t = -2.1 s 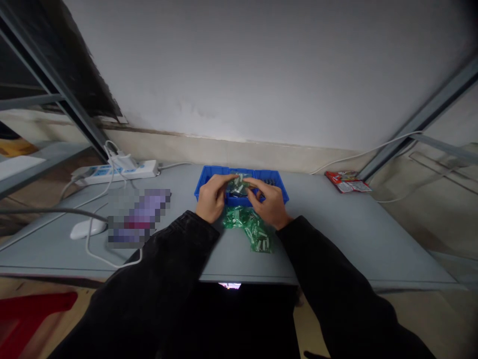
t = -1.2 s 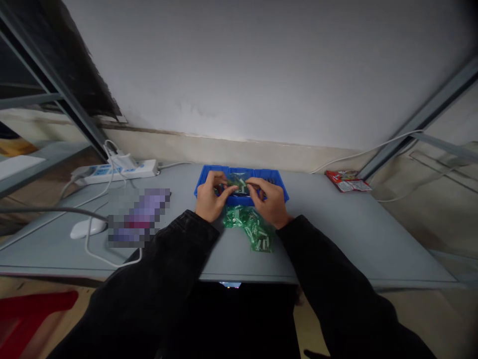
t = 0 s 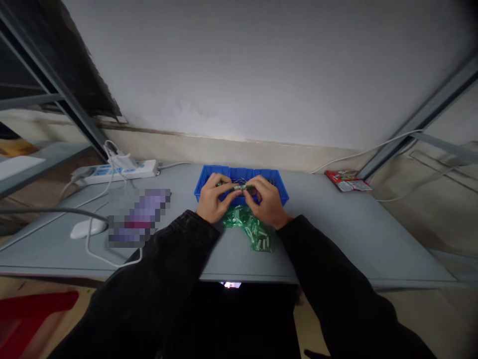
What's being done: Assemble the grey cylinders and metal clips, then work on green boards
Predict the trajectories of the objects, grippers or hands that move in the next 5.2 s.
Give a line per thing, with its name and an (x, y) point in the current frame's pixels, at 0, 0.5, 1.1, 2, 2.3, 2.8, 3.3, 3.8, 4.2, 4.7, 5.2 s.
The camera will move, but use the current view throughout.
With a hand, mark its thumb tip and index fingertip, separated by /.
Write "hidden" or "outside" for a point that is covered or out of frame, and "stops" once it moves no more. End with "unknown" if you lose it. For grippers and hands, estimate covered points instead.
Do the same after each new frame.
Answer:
left hand: (240, 191)/(241, 187) (238, 188)/(234, 179) (232, 186)/(238, 182) (240, 193)/(239, 191) (239, 193)/(239, 192) (239, 190)/(230, 181) (234, 186)/(236, 184) (231, 184)/(236, 182) (231, 188)/(238, 180) (236, 186)/(236, 184) (233, 185)/(234, 185)
right hand: (246, 192)/(244, 190) (248, 190)/(248, 184) (247, 190)/(240, 185) (246, 194)/(243, 192) (245, 194)/(243, 193) (246, 191)/(245, 191) (246, 189)/(247, 188) (252, 189)/(242, 180) (250, 189)/(242, 180) (245, 190)/(243, 191) (246, 189)/(246, 194)

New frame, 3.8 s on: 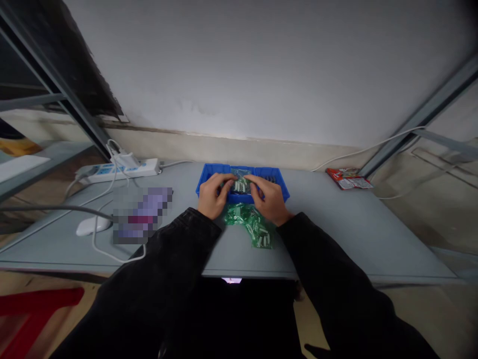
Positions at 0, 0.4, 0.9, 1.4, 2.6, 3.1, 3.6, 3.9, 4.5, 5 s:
left hand: (232, 182)/(237, 180) (232, 186)/(239, 178) (237, 184)/(237, 182) (234, 183)/(235, 183) (232, 184)/(237, 181) (232, 186)/(238, 181) (234, 185)/(237, 182) (234, 185)/(238, 182) (234, 183)/(237, 182) (243, 190)/(242, 189)
right hand: (252, 187)/(243, 178) (250, 187)/(243, 177) (245, 188)/(243, 189) (247, 187)/(247, 192) (248, 187)/(249, 192) (249, 186)/(251, 192) (248, 186)/(251, 193) (248, 186)/(251, 194) (253, 186)/(249, 178) (245, 190)/(244, 190)

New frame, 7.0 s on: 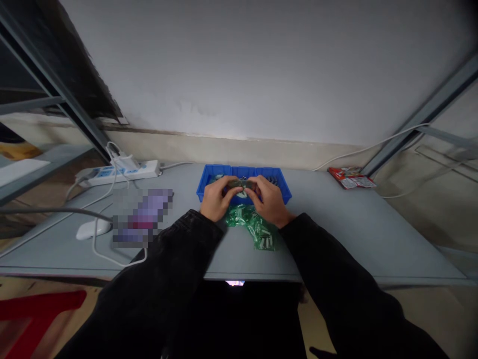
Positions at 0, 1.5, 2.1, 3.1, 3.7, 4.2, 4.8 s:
left hand: (241, 188)/(239, 182) (242, 188)/(242, 184) (242, 188)/(242, 186) (242, 190)/(242, 187) (241, 187)/(236, 182) (240, 186)/(231, 189) (234, 183)/(240, 182)
right hand: (247, 190)/(245, 182) (248, 187)/(246, 186) (248, 187)/(247, 188) (249, 189)/(246, 188) (249, 187)/(250, 191) stops

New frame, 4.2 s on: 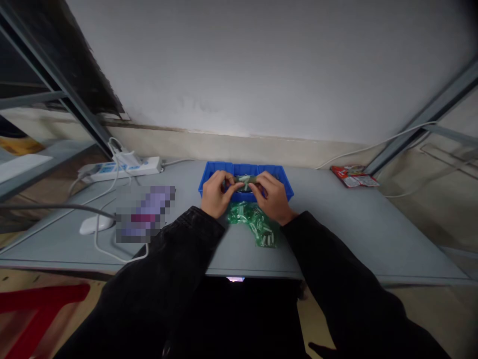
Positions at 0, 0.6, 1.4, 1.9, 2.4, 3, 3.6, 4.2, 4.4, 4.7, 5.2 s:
left hand: (242, 183)/(233, 186) (236, 180)/(243, 179) (239, 182)/(241, 182) (237, 181)/(239, 180) (238, 180)/(239, 180) (239, 180)/(239, 179) (244, 185)/(243, 182) (242, 184)/(238, 176) (242, 184)/(235, 176) (236, 180)/(242, 178) (236, 184)/(241, 178)
right hand: (251, 185)/(253, 191) (253, 183)/(255, 190) (253, 183)/(253, 188) (255, 183)/(254, 181) (254, 182)/(253, 179) (252, 183)/(250, 181) (251, 185)/(248, 183) (252, 185)/(254, 173) (252, 185)/(255, 179) (252, 184)/(251, 182) (253, 184)/(251, 180)

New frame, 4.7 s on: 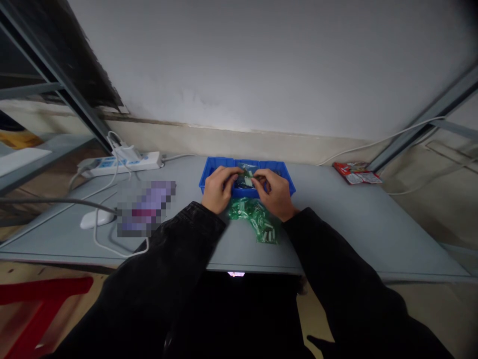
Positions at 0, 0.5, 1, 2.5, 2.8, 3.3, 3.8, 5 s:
small plastic bag of grey cylinders: (246, 177) (247, 177) (247, 178) (217, 171) (219, 176) hidden hidden hidden
small green plastic bag of parts: (243, 206) (243, 206) (243, 206) (243, 206) (243, 208) (242, 200) (245, 181) (245, 178)
left hand: (237, 175)/(243, 173) (237, 179)/(242, 174) (245, 180)/(244, 177) (227, 166)/(230, 163) (231, 171)/(236, 168) (233, 175)/(239, 170) (244, 187)/(244, 181) (241, 179)/(241, 178)
right hand: (254, 180)/(252, 178) (254, 180)/(252, 175) (254, 180)/(251, 178) (235, 225)/(239, 201) (237, 216)/(241, 209) (240, 197)/(241, 200) (254, 182)/(251, 182) (248, 185)/(247, 179)

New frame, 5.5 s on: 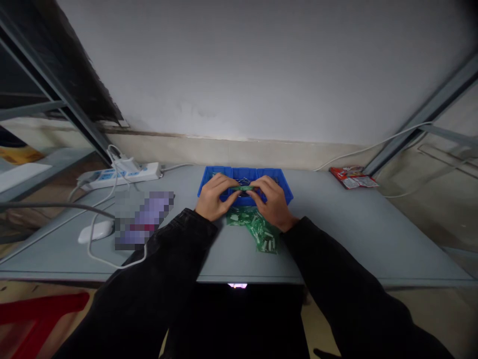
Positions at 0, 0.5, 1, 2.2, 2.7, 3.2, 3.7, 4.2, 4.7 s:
left hand: (241, 192)/(241, 189) (240, 191)/(240, 189) (240, 191)/(239, 189) (238, 187)/(234, 179) (238, 187)/(241, 183) stops
right hand: (250, 191)/(248, 190) (249, 192)/(247, 190) (249, 192)/(247, 190) (250, 192)/(247, 180) (251, 191)/(246, 184) (249, 191)/(246, 188) stops

